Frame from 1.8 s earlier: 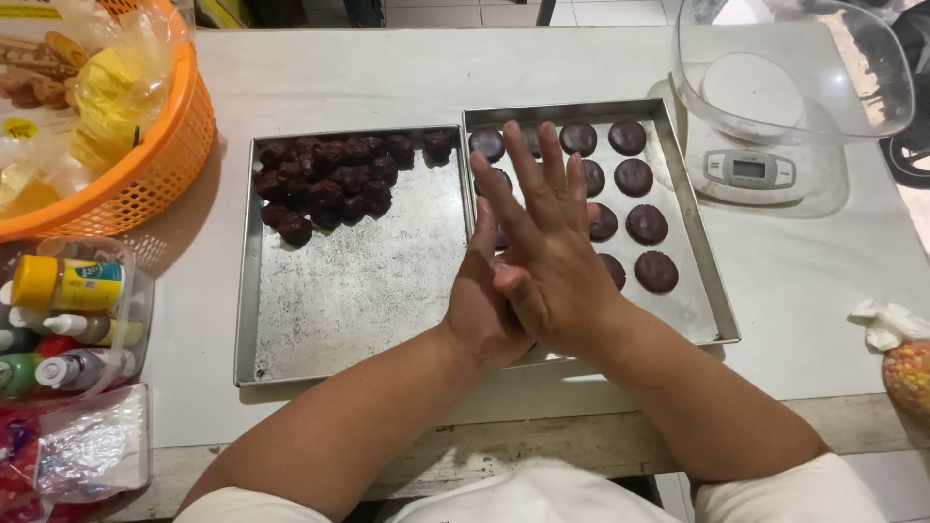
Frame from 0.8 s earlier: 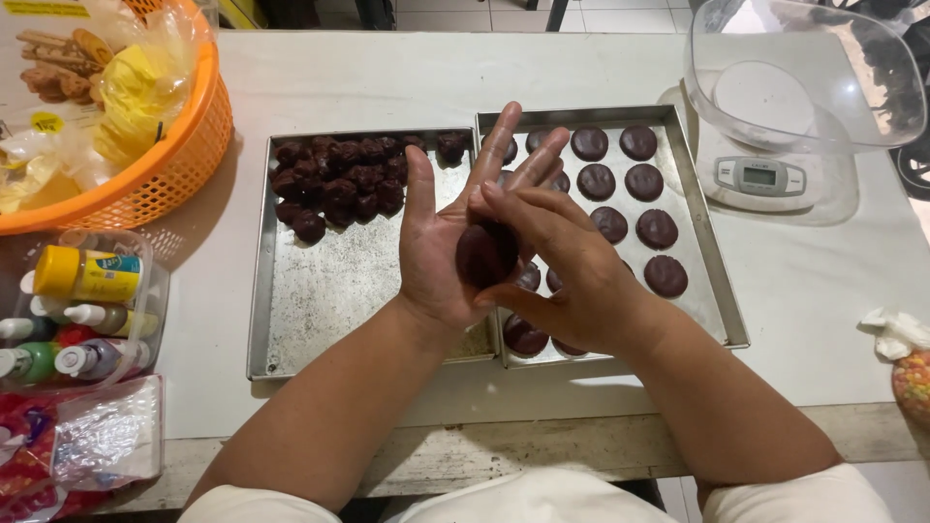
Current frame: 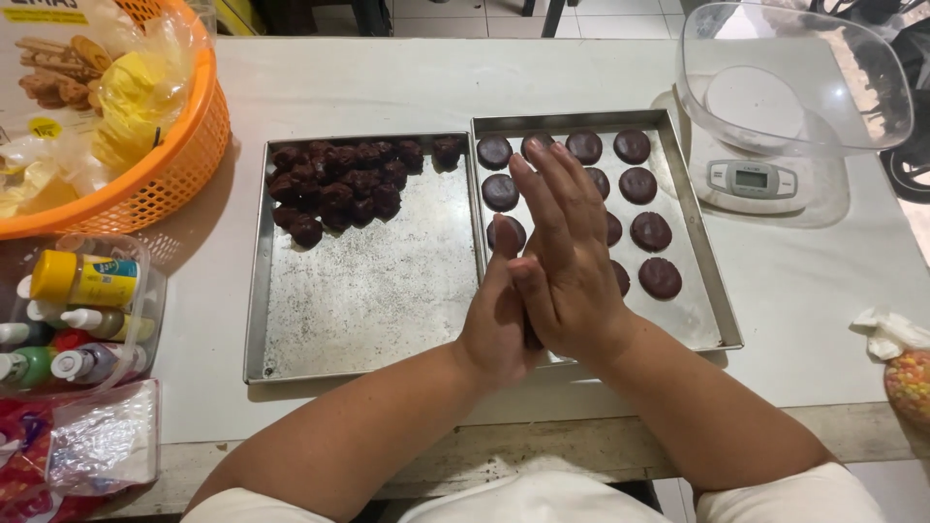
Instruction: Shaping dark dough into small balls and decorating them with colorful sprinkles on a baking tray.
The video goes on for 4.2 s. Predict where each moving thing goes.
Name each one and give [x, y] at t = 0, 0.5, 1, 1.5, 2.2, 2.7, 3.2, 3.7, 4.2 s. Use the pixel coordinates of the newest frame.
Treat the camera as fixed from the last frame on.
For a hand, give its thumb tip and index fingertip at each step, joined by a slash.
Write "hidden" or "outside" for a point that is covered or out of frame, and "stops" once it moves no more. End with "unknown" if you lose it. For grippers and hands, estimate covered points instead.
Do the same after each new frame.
dark dough disc: [515, 290] [496, 271] [486, 268] [484, 266] [496, 269] [504, 274] [653, 246] [670, 313] [676, 320]
left hand: [503, 225]/[580, 206] [425, 164]/[520, 128] [414, 160]/[508, 121] [410, 157]/[506, 119] [426, 160]/[517, 116] [443, 152]/[515, 132] [404, 143]/[449, 120] [405, 165]/[428, 144] [401, 180]/[408, 159]
right hand: [525, 261]/[522, 167] [518, 245]/[494, 204] [505, 256]/[476, 222] [504, 260]/[474, 226] [510, 278]/[510, 251] [512, 289]/[499, 263] [660, 252]/[657, 215] [671, 312]/[668, 291] [691, 320]/[685, 301]

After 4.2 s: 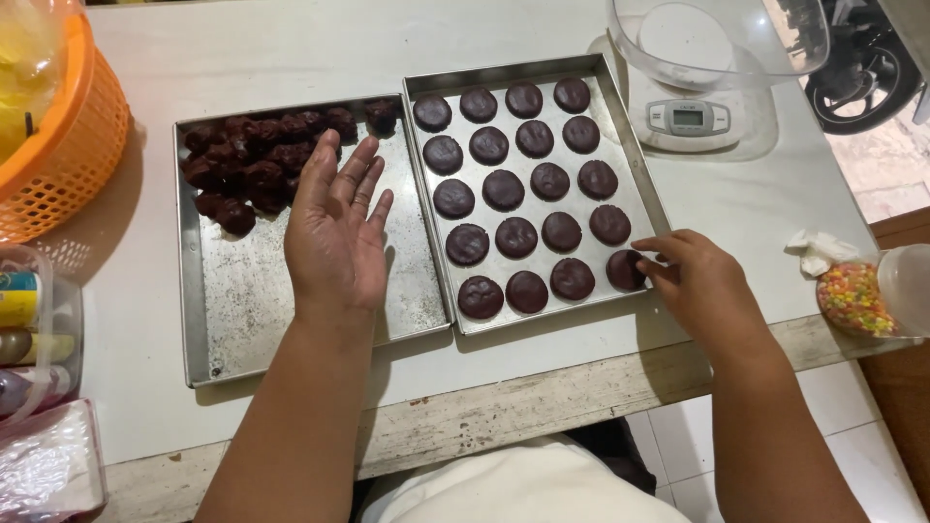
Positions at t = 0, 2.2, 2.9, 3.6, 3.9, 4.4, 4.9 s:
dark dough disc: [626, 270] [603, 294] stops
clear jar of colorful sprinkles: [870, 296] [754, 223] [445, 232] [443, 222] [453, 229] [460, 238] [429, 200]
translucent round jar lid: [908, 291] [824, 217] [464, 215] [464, 202] [476, 212] [480, 223] [781, 146]
left hand: [324, 155]/[333, 132] [488, 232]/[483, 158] [400, 197]/[465, 176] [388, 176]/[470, 180] [400, 180]/[477, 189] [415, 181]/[482, 194] [355, 171]/[436, 162]
right hand: [642, 268]/[635, 251] [749, 238]/[812, 124] [420, 242]/[425, 154] [458, 269]/[422, 125] [509, 301]/[420, 202] [501, 297]/[426, 200] [732, 174]/[804, 108]

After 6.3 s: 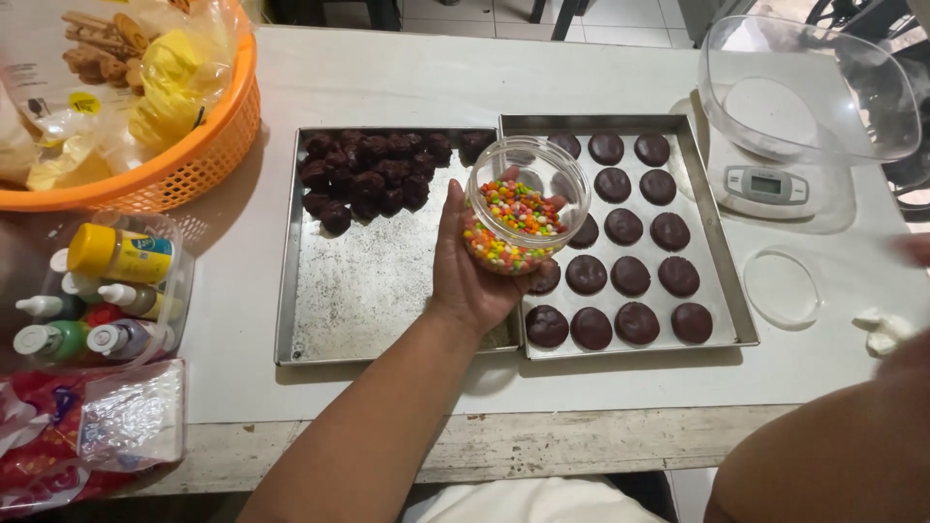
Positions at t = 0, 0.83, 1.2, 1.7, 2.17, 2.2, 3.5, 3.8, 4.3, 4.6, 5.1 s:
clear jar of colorful sprinkles: [523, 208] [535, 223] [539, 221] [537, 219] [524, 205] [520, 201] [494, 232] [611, 221] [812, 254] [806, 263] [800, 268]
left hand: [448, 184]/[514, 172] [482, 188]/[544, 201] [477, 183]/[544, 203] [473, 185]/[538, 191] [463, 174]/[526, 169] [457, 174]/[520, 166] [514, 321]/[513, 308] [469, 343]/[460, 324] [529, 331]/[529, 304] [539, 235]/[534, 203] [527, 182]/[540, 171]

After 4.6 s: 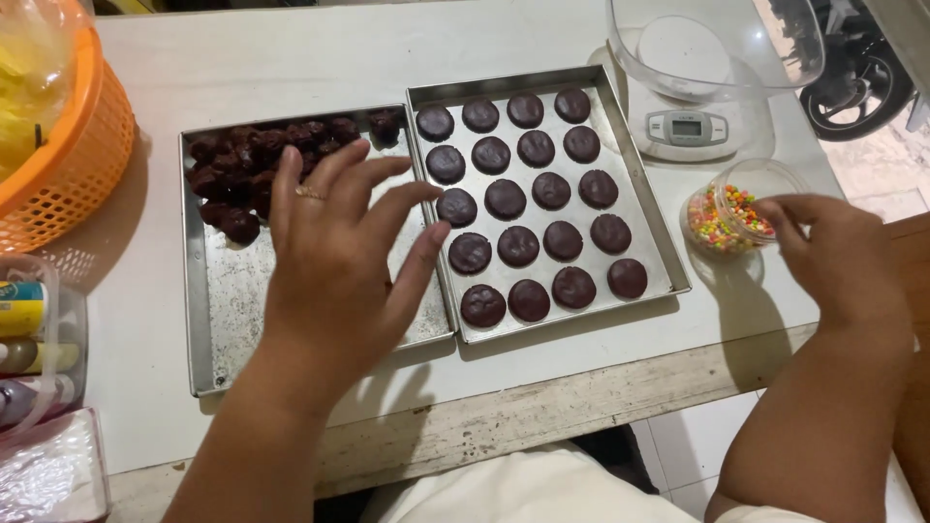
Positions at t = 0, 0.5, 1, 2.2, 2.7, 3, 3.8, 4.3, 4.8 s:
clear jar of colorful sprinkles: [738, 212] [736, 217] [734, 220] [714, 219] stops
left hand: [446, 235]/[437, 199] [431, 176]/[445, 161] [374, 177]/[417, 165] [363, 192]/[429, 160] [342, 189]/[422, 153] [340, 191]/[419, 156] [333, 199]/[408, 167] stops
right hand: [754, 217]/[756, 212] [757, 215]/[749, 223] [768, 222]/[762, 229] [437, 248]/[422, 246] [436, 248]/[397, 251] [439, 252]/[411, 256] [452, 113]/[451, 119] [455, 119]/[446, 120] [473, 124]/[448, 122]

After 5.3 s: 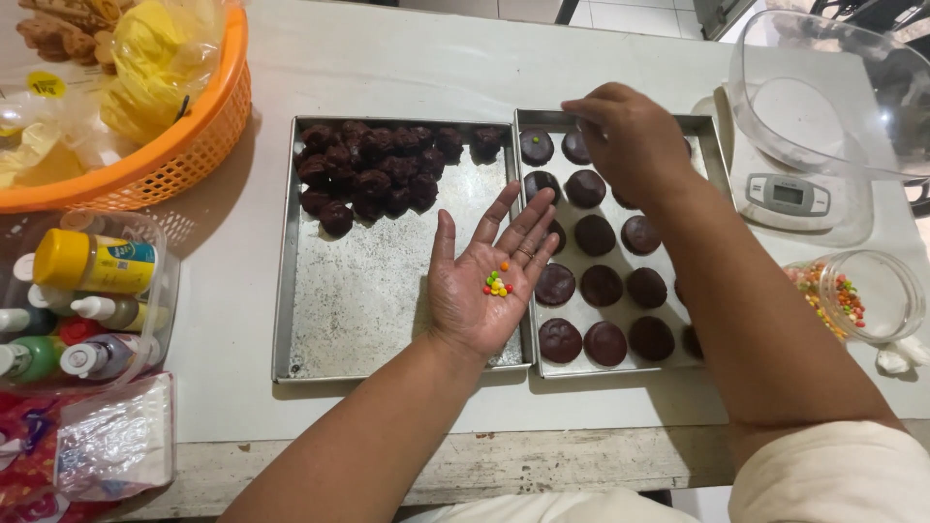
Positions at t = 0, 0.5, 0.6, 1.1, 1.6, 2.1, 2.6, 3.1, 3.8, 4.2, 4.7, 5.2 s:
orange sprinkle: [504, 266] [518, 271] [518, 274] hidden hidden hidden hidden [549, 144] stops
left hand: [445, 207]/[518, 184] [452, 204]/[535, 178] [453, 203]/[536, 178] [452, 205]/[526, 182] [438, 205]/[514, 178] [438, 206]/[512, 180] [438, 205]/[512, 179] [449, 205]/[518, 183] [449, 206]/[528, 179] [455, 204]/[536, 180] [449, 204]/[517, 181] [448, 204]/[514, 182]
right hand: [579, 121]/[562, 109] [534, 270]/[528, 258] [530, 270]/[525, 260] [549, 218]/[547, 212] [566, 140]/[563, 134] [557, 144]/[555, 139] [565, 151]/[554, 148] [609, 113]/[594, 108] [527, 277]/[509, 268] [526, 279]/[508, 271] [583, 134]/[580, 129] [546, 136]/[544, 137]

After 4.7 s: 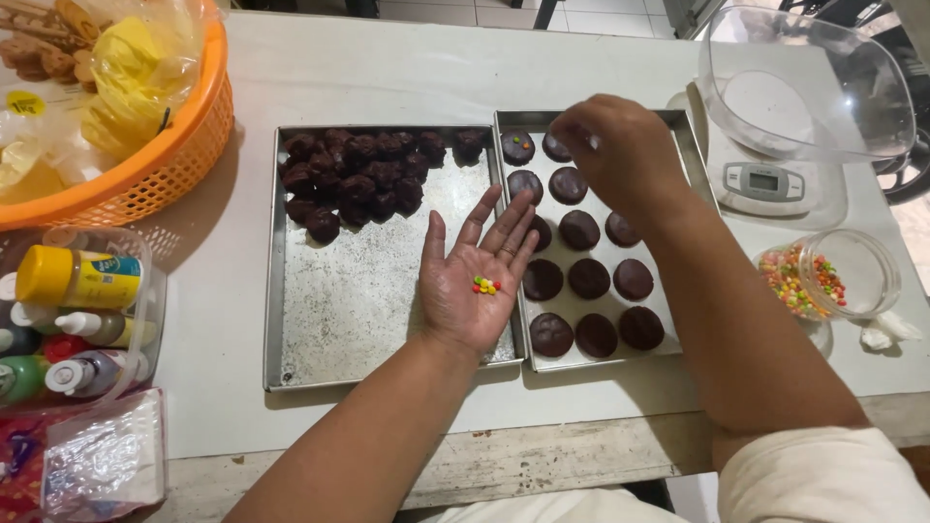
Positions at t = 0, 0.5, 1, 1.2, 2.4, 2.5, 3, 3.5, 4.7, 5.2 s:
left hand: [430, 212]/[496, 188] [429, 212]/[494, 188] [431, 214]/[493, 192] [431, 213]/[494, 191] [440, 207]/[517, 182] [441, 208]/[517, 182] [442, 209]/[516, 184] [432, 211]/[503, 185] [432, 210]/[501, 193] [430, 209]/[498, 192]
right hand: [559, 139]/[555, 134] [524, 144]/[522, 145] [523, 153]/[522, 154] [528, 149]/[523, 151] [519, 282]/[503, 275] [512, 288]/[501, 280] [499, 290]/[499, 290] [575, 178]/[577, 178] [572, 128]/[574, 133] [590, 135]/[571, 132]

